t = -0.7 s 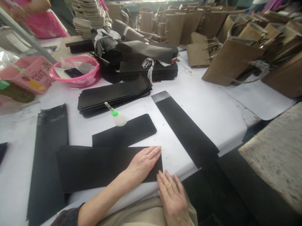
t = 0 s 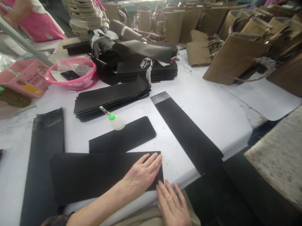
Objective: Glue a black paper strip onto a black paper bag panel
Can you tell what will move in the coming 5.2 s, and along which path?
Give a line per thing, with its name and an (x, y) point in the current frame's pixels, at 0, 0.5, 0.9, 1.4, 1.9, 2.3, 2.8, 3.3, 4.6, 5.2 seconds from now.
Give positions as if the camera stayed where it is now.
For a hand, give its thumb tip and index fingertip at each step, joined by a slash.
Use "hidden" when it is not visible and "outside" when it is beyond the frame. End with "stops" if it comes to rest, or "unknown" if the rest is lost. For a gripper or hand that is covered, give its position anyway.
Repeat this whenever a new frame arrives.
black paper bag panel: (107, 176) (103, 178) (105, 176) (105, 177) (100, 181) (97, 183) (88, 189) (98, 186) stops
left hand: (155, 171)/(163, 162) (155, 170)/(162, 162) (155, 170)/(161, 162) (152, 167)/(158, 163) (152, 167)/(156, 163) (149, 164)/(154, 158) (144, 188)/(149, 189) (130, 210)/(137, 221) (139, 211)/(139, 214) (137, 209)/(137, 213)
right hand: (161, 201)/(157, 189) (163, 193)/(160, 179) (166, 186)/(159, 173) (171, 196)/(165, 186) (162, 170)/(164, 176) (158, 176)/(159, 180) (155, 188)/(149, 177) (170, 196)/(160, 180) (151, 210)/(142, 207) (163, 207)/(154, 201)

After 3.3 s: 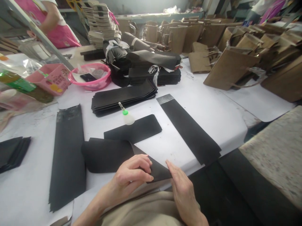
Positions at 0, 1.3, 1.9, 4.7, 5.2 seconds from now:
black paper bag panel: (124, 157) (123, 157) (124, 156) (118, 122) (124, 90)
left hand: (146, 177)/(153, 182) (153, 179)/(154, 180) (152, 176)/(153, 179) (60, 125)/(64, 123) (97, 83)/(94, 85)
right hand: (175, 177)/(168, 163) (161, 181)/(155, 177) (170, 181)/(163, 175) (182, 90)/(179, 90) (148, 76)/(150, 75)

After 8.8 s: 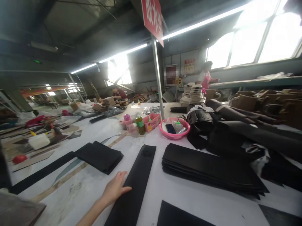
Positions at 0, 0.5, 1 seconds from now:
long black paper strip with glue patch: (134, 188) (130, 201) outside
left hand: (129, 187)/(127, 173) (114, 221)/(115, 213) outside

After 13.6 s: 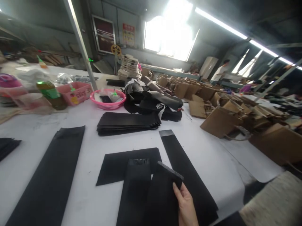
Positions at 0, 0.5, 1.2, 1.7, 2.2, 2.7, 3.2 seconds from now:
long black paper strip with glued edge: (163, 201) (143, 200) (139, 190) (139, 187) stops
right hand: (175, 183)/(172, 174) (154, 181)/(150, 175) (150, 162)/(151, 169) (149, 165)/(151, 172) stops

